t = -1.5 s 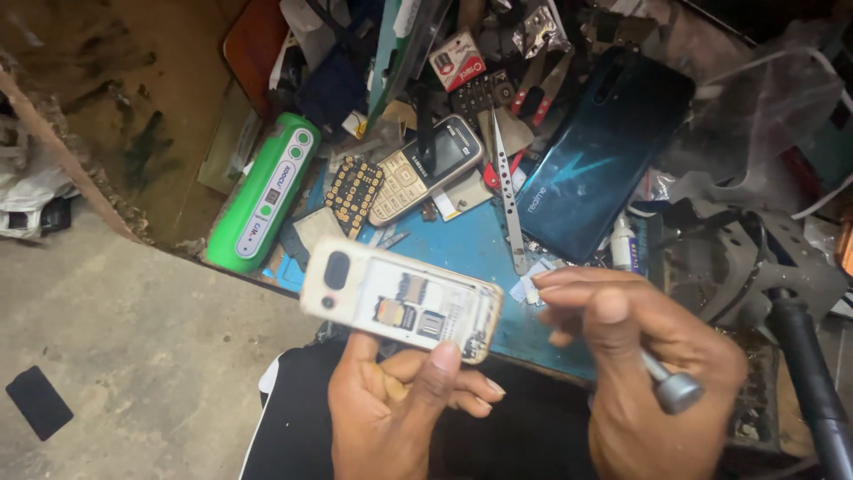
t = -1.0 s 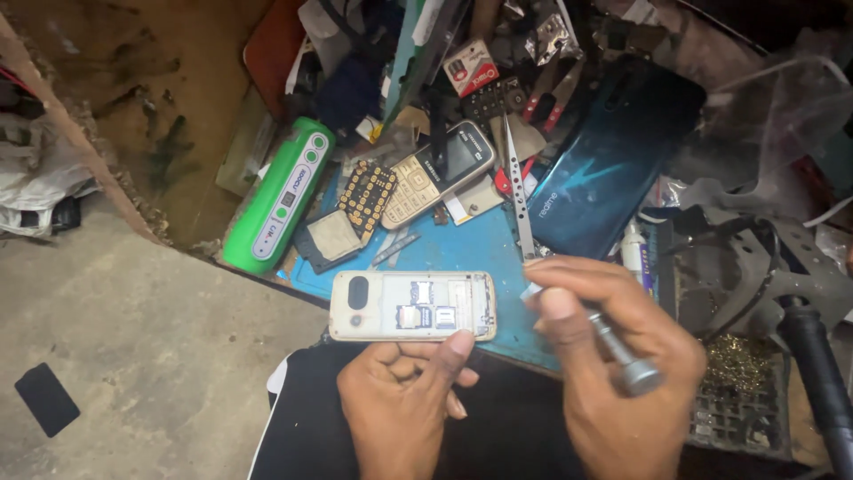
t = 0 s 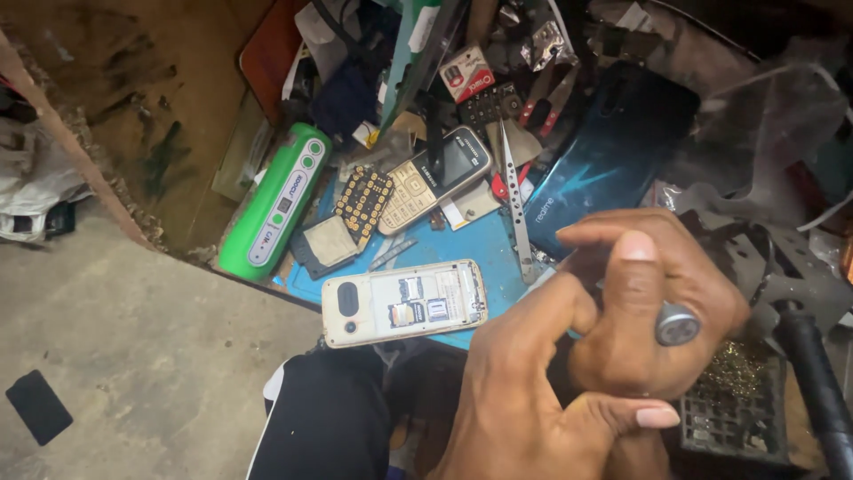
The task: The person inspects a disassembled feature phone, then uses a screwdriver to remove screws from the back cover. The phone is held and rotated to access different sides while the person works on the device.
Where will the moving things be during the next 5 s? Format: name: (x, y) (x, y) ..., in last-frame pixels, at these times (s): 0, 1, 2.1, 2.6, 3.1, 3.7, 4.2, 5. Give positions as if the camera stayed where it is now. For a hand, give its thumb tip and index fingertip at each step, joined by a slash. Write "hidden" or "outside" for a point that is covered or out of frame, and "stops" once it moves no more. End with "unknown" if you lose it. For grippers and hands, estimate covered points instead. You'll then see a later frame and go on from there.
white feature phone with open back: (404, 303) (414, 296) stops
silver precision screwdriver: (660, 317) (642, 239) (577, 260) (563, 261) (522, 225) (507, 187) (502, 201) (486, 209)
left hand: (673, 412)/(588, 346) (473, 334)/(454, 255) (477, 329)/(466, 249) (478, 328)/(467, 250) (478, 325)/(463, 249) (478, 327)/(463, 256) (478, 328)/(464, 255) (472, 329)/(464, 253)
right hand: (636, 237)/(581, 241) (597, 228)/(617, 220) (536, 264)/(559, 238) (523, 265)/(544, 238) (494, 240)/(495, 211) (474, 188)/(486, 163) (479, 206)/(478, 196) (461, 214)/(466, 181)

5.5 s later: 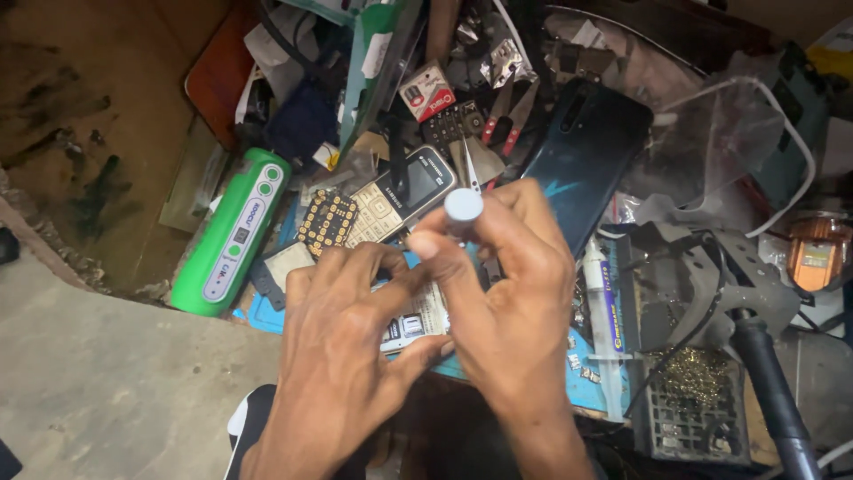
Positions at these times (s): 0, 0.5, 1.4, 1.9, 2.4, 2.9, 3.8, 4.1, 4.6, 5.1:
silver precision screwdriver: (454, 229) (472, 225) (483, 232) (500, 227) (484, 226) (472, 229) (479, 229) (487, 227) stops
right hand: (415, 227)/(431, 220) (449, 230)/(442, 226) (474, 213)/(456, 217) (481, 211)/(512, 159) (461, 232)/(488, 152) (465, 243)/(476, 154) (468, 234)/(480, 155) (462, 223)/(482, 159) (459, 224)/(490, 149) (448, 224)/(478, 144)

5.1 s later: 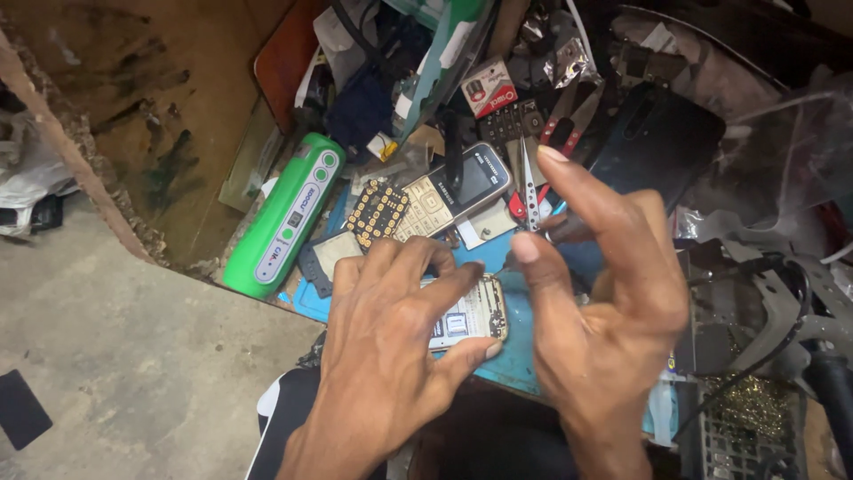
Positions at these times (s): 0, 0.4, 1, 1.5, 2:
right hand: (509, 231)/(553, 152) (514, 239)/(553, 157) (519, 236)/(568, 149) (524, 247)/(555, 147) (523, 253)/(540, 164)

